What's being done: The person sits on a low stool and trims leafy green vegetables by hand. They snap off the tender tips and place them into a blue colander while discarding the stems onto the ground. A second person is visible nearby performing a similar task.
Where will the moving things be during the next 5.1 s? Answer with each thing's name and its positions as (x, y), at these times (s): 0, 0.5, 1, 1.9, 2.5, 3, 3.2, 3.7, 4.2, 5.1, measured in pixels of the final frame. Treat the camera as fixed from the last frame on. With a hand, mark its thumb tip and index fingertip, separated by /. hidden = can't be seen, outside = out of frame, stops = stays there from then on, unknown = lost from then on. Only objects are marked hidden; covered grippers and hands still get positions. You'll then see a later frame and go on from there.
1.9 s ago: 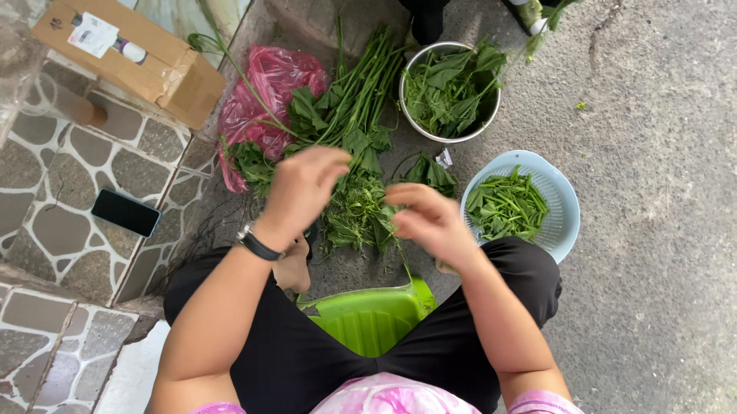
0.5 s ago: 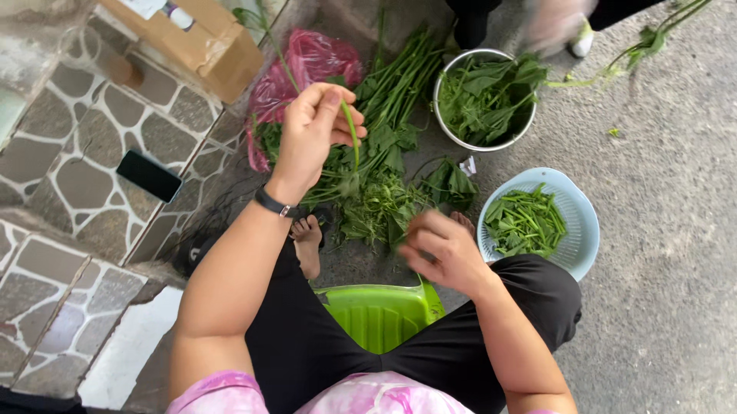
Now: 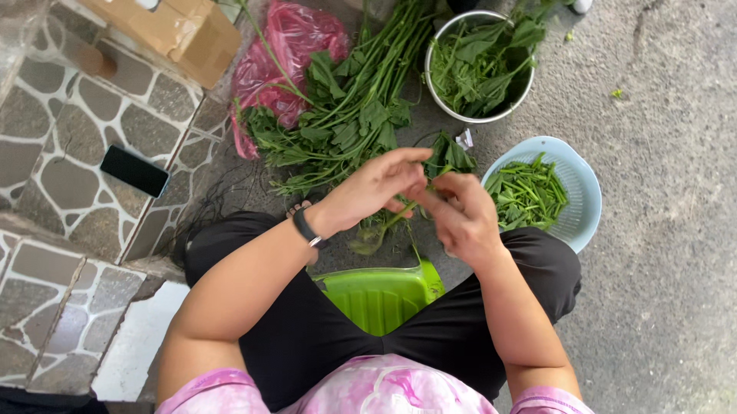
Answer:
green shoot with small leafy tip: (397, 216) (428, 201) (421, 189) (432, 210) (426, 176) (426, 195) (428, 197) (433, 196) (432, 202) (423, 234)
left hand: (419, 175)/(436, 165) (424, 198)/(428, 188) (415, 191)/(421, 184) (434, 214)/(442, 216) (412, 187)/(419, 174) (423, 201)/(428, 188) (426, 199)/(432, 187) (433, 199)/(435, 189) (432, 203)/(435, 197) (429, 235)/(436, 231)
right hand: (435, 202)/(418, 191) (441, 194)/(435, 185) (507, 179)/(504, 173) (457, 199)/(453, 206) (433, 201)/(428, 187) (435, 194)/(433, 188) (433, 201)/(433, 188) (437, 203)/(439, 192) (449, 204)/(450, 197) (525, 177)/(524, 172)

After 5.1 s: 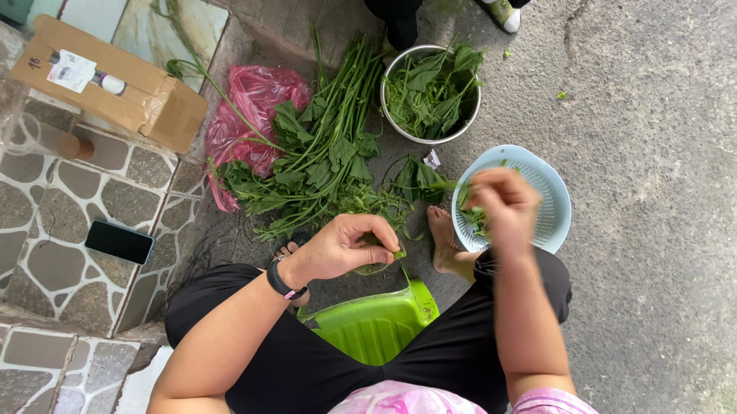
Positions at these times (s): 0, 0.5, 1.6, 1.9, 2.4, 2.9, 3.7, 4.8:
green shoot with small leafy tip: (388, 256) (389, 229) (407, 211) (402, 209) (390, 197) (326, 150) (391, 198) (379, 200)
left hand: (394, 256)/(398, 252) (382, 231)/(383, 227) (394, 221)/(403, 208) (385, 211)/(396, 202) (359, 191)/(368, 179) (312, 158)/(306, 142) (391, 213)/(381, 201) (379, 211)/(380, 203)
right hand: (477, 187)/(476, 184) (402, 230)/(393, 220) (409, 223)/(406, 224) (417, 227)/(413, 225) (415, 215)/(412, 213) (371, 231)/(370, 230) (406, 202)/(404, 194) (399, 206)/(395, 197)

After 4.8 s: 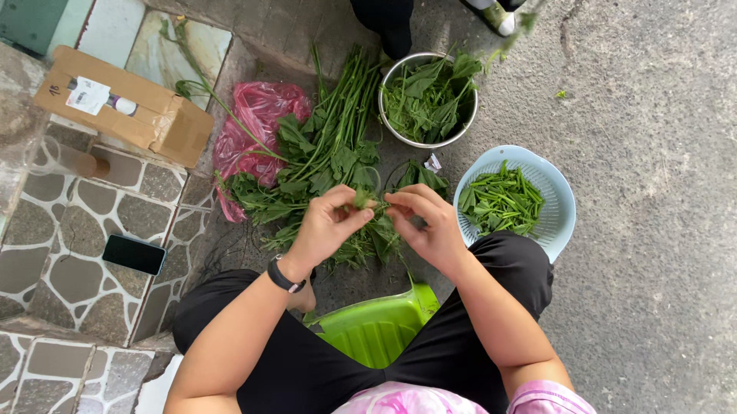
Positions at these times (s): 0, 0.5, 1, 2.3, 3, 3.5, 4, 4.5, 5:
green shoot with small leafy tip: (371, 202) (386, 219) (365, 208) (381, 208) (379, 222) (373, 247) (354, 207) (392, 203) (479, 188)
left hand: (372, 214)/(373, 206) (374, 220)/(381, 218) (375, 216)/(375, 210) (375, 225)/(373, 207) (368, 230)/(380, 213) (373, 250)/(382, 241) (344, 212)/(344, 195) (373, 245)/(374, 237) (334, 246)/(333, 221)
right hand: (389, 208)/(385, 199) (397, 217)/(392, 218) (388, 225)/(387, 227) (379, 221)/(377, 222) (398, 210)/(395, 213) (408, 224)/(407, 216) (371, 215)/(368, 208) (403, 193)/(402, 192) (474, 184)/(475, 171)

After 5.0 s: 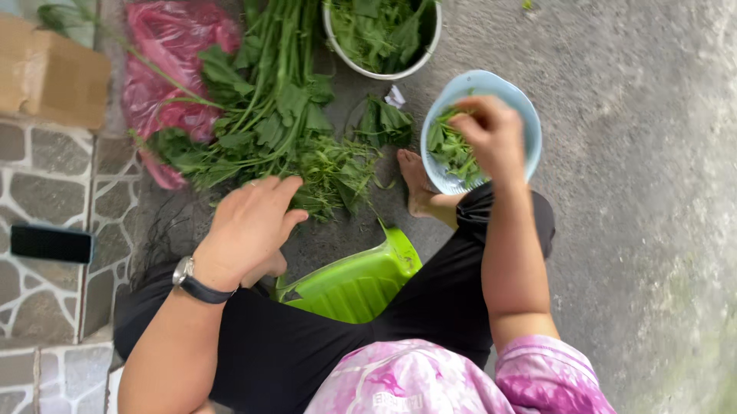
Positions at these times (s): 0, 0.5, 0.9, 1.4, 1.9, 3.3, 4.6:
long leafy green vine stem: hidden hidden (277, 96) (240, 105) (213, 161) (333, 161) (336, 170)
left hand: (302, 214)/(295, 183) (247, 206)/(227, 156) (229, 210)/(204, 155) (198, 141)/(145, 92) (109, 83)/(133, 51) (341, 173)/(336, 159) (326, 177)/(337, 165)
right hand: (452, 124)/(454, 109) (317, 173)/(313, 151) (290, 126)/(303, 125) (186, 193)/(186, 195) (260, 227)/(264, 218) (350, 152)/(346, 141) (368, 148)/(357, 144)

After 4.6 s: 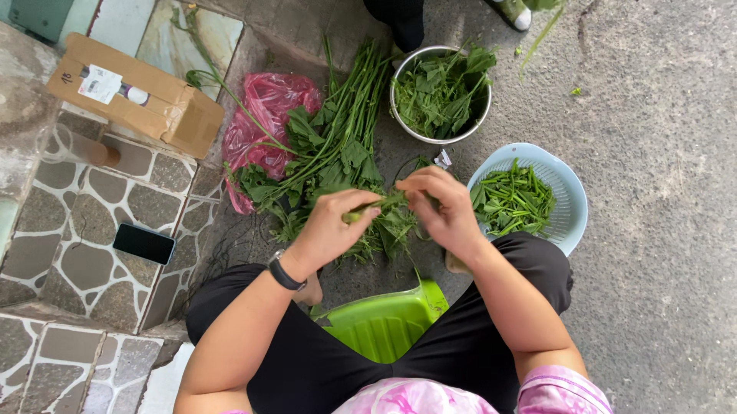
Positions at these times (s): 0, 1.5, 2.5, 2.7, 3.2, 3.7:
long leafy green vine stem: (380, 205) (397, 201) (334, 216) (331, 200) (336, 193) (346, 200)
left hand: (371, 209)/(381, 201) (396, 208)/(414, 168) (382, 232)/(408, 221) (382, 226)/(404, 214) (373, 216)/(399, 196) (368, 222)/(372, 199)
right hand: (408, 188)/(400, 184) (421, 212)/(412, 193) (410, 241)/(404, 234) (404, 236)/(402, 236) (398, 229)/(393, 231) (371, 220)/(365, 222)

